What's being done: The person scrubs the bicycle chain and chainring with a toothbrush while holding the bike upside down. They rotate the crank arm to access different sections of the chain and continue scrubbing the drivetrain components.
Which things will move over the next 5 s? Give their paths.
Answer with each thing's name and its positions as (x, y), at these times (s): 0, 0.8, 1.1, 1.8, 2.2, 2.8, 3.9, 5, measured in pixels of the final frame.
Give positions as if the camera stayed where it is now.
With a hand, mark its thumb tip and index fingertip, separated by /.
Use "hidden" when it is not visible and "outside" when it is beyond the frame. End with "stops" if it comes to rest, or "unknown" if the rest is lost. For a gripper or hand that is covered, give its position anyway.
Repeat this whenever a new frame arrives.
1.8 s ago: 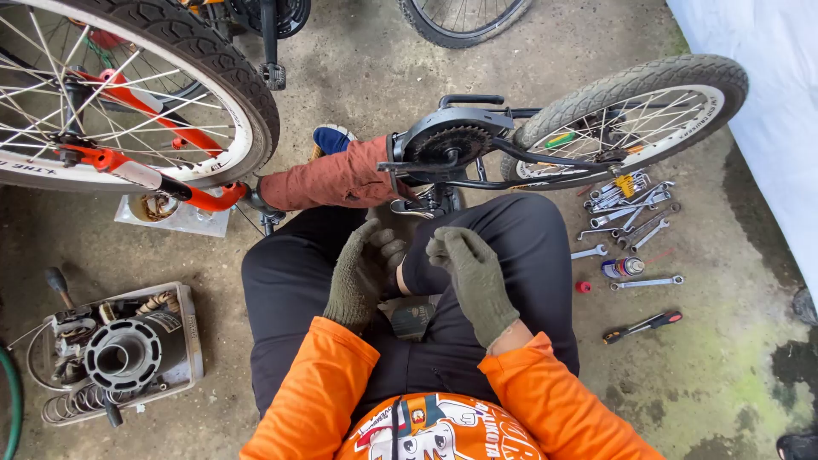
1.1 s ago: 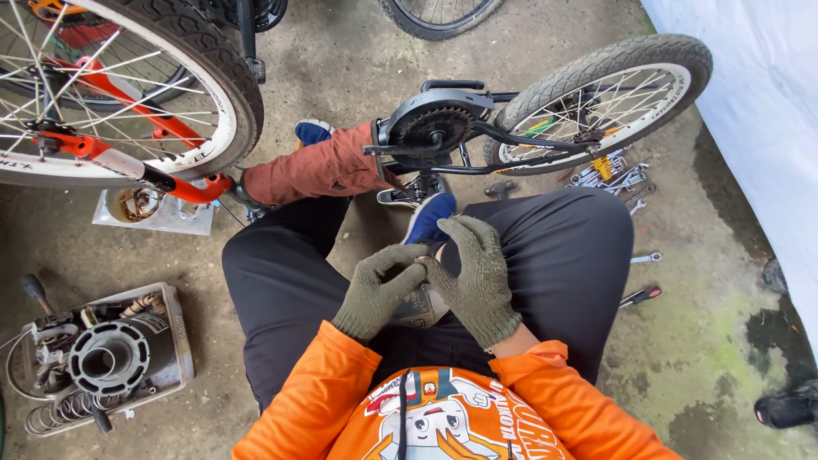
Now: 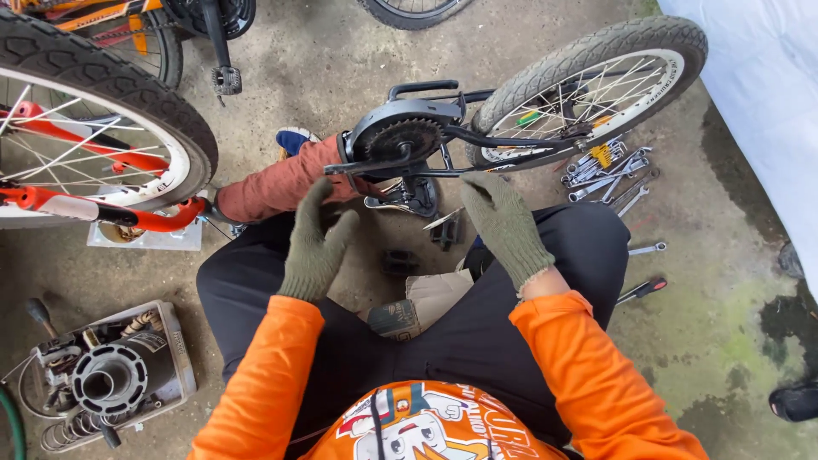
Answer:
red cloth rag: (279, 184) (279, 184) (279, 184) (279, 184) (279, 184) (279, 184) (279, 184) (310, 140)
gray chain guard: (401, 111) (401, 111) (401, 111) (401, 111) (401, 111) (401, 111) (415, 134) (415, 140)
left hand: (355, 213)/(326, 180) (359, 164)/(340, 149) (354, 117)/(348, 114) (385, 87)/(384, 81) (391, 72)/(388, 70) (391, 71)/(381, 37) (387, 170)/(387, 118) (301, 146)/(302, 133)
right hand: (470, 188)/(467, 168) (456, 187)/(455, 172) (449, 201)/(449, 188) (425, 208)/(432, 194) (444, 200)/(459, 198) (454, 193)/(464, 198) (464, 205)/(470, 203) (406, 240)/(418, 235)

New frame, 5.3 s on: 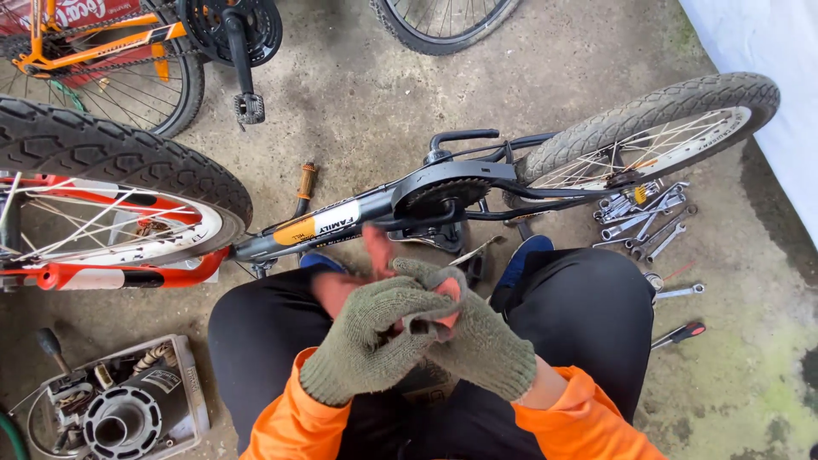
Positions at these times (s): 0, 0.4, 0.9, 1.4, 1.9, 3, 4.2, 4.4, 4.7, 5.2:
red cloth rag: (371, 275) (426, 260) (524, 208) (473, 208) (458, 207) (471, 230) (399, 238) (415, 244) stops
bicycle crank arms with chainring: (445, 203) (445, 203) (430, 200) (440, 191) (423, 185) (446, 195) (448, 184) stops
gray chain guard: (452, 172) (452, 172) (452, 172) (452, 172) (448, 153) stops
left hand: (428, 337)/(447, 304) (417, 309)/(410, 261) (395, 235)/(380, 196) (406, 205)/(405, 154) (408, 161)/(428, 141) (409, 142)/(425, 130) stops
right hand: (413, 339)/(395, 272) (412, 280)/(413, 263) (526, 196)/(584, 189) (489, 195)/(509, 176) (480, 189)/(491, 172) (500, 210)/(515, 212) (413, 244)/(410, 211) (436, 259)/(432, 212) (434, 254)/(440, 213) (431, 252)/(446, 214)

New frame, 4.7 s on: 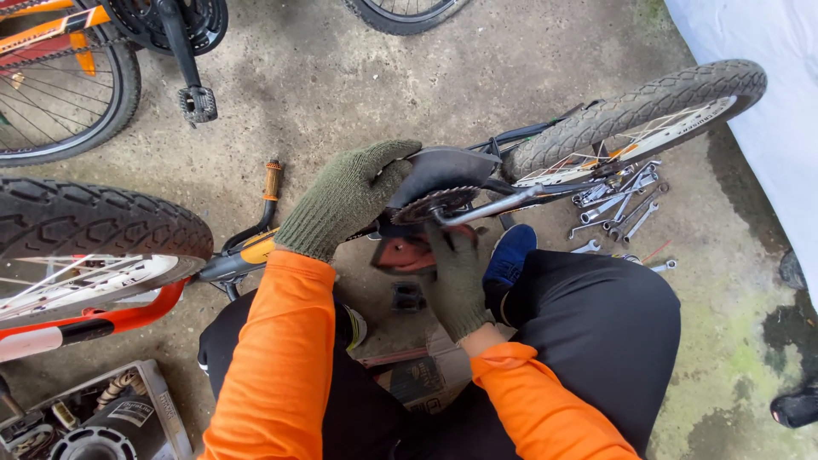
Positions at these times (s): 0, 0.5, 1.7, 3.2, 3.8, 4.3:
red cloth rag: (409, 253) (407, 260) (391, 261) (301, 234) (346, 205) (300, 224)
gray chain guard: (445, 169) (440, 167) (451, 175) (441, 186) (441, 186) (454, 168)
left hand: (397, 161)/(414, 140) (397, 163)/(412, 142) (430, 203)/(437, 157) (231, 181)/(253, 181) (330, 168)/(320, 151) (424, 194)/(423, 156)
right hand: (423, 263)/(425, 218) (422, 268)/(434, 225) (396, 268)/(412, 241) (309, 233)/(301, 206) (356, 331)/(356, 321) (444, 265)/(449, 248)

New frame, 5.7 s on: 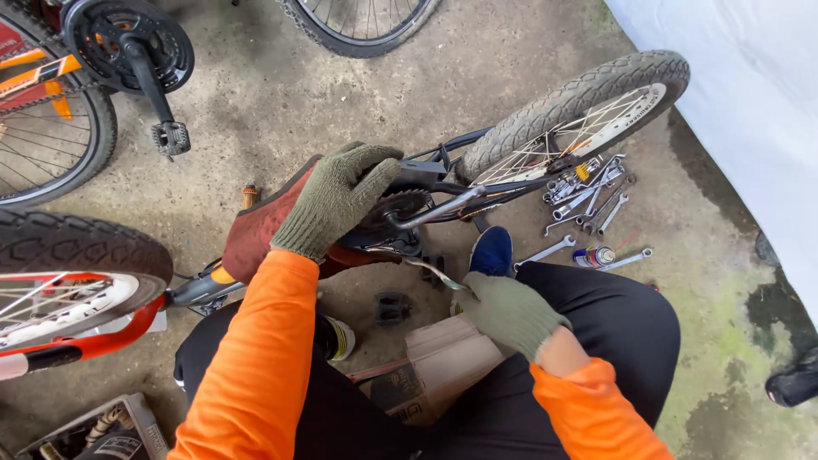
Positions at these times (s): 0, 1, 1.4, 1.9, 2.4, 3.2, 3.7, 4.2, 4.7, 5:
toothbrush: (437, 273) (517, 227) (501, 217) (510, 194) (542, 180) (518, 195) (493, 246) (455, 220) (450, 221) (446, 221)
gray chain guard: (417, 172) (402, 213) (426, 202) (431, 198) (426, 198) (418, 197) (416, 202) (418, 196) (423, 196) (426, 192)
left hand: (398, 163)/(400, 158) (405, 189)/(414, 165) (412, 192)/(423, 163) (426, 195)/(427, 165) (422, 191)/(422, 158) (418, 175)/(416, 148) (424, 178)/(420, 153) (417, 224)/(428, 183) (415, 205)/(421, 186) (409, 186)/(423, 176)
right hand: (471, 303)/(469, 296) (504, 234)/(505, 221) (473, 250)/(485, 239) (481, 230)/(488, 234) (522, 200)/(526, 196) (523, 222)/(508, 226) (509, 265)/(502, 243) (459, 227)/(475, 204) (481, 224)/(474, 203) (473, 223)/(468, 207)

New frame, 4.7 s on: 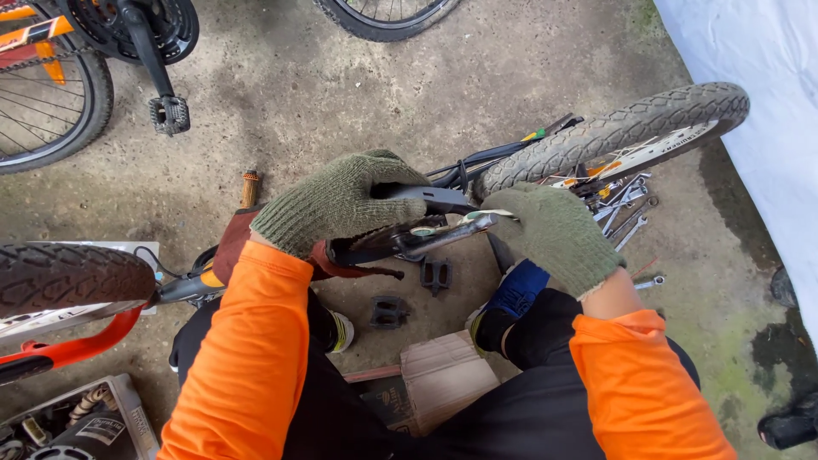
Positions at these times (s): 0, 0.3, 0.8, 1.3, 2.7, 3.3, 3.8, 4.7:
toothbrush: (458, 221) (454, 223) (448, 221) (424, 239) (433, 235) (419, 236) (445, 235) (424, 236)
left hand: (422, 206)/(430, 184) (417, 186)/(433, 173) (422, 188)/(434, 174) (420, 195)/(432, 177) (424, 215)/(434, 186) (419, 220)/(432, 181) (423, 222)/(431, 182) (420, 216)/(431, 178)
right hand: (490, 225)/(483, 201) (483, 225)/(478, 207) (478, 223)/(476, 207) (460, 238)/(467, 220) (466, 247)/(477, 232) (464, 244)/(469, 234) (468, 249)/(477, 251) (462, 242)/(471, 256)

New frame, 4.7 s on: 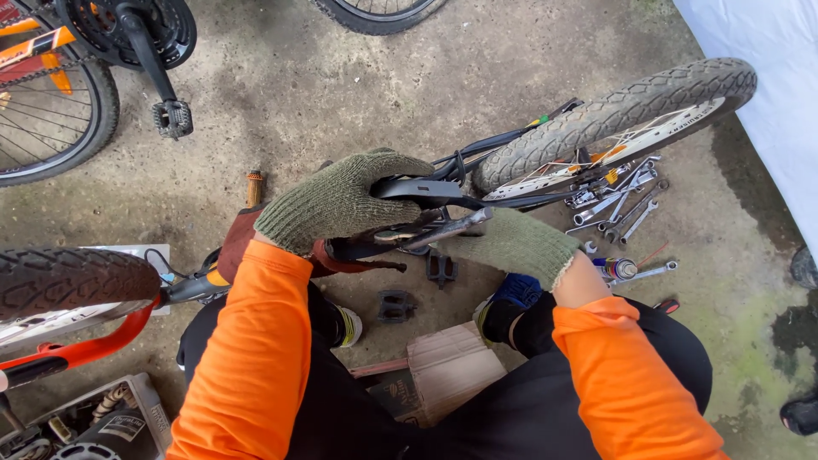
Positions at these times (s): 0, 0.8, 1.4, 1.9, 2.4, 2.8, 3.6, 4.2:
toothbrush: (419, 231) (435, 227) (433, 227) (420, 233) (423, 231) (480, 206) (461, 231) (432, 237)
right hand: (457, 235)/(468, 249) (469, 238)/(478, 242) (474, 240)/(481, 235) (453, 236)/(455, 227) (465, 227)/(476, 233) (526, 214)/(532, 223) (508, 243)/(503, 237) (462, 240)/(467, 236)

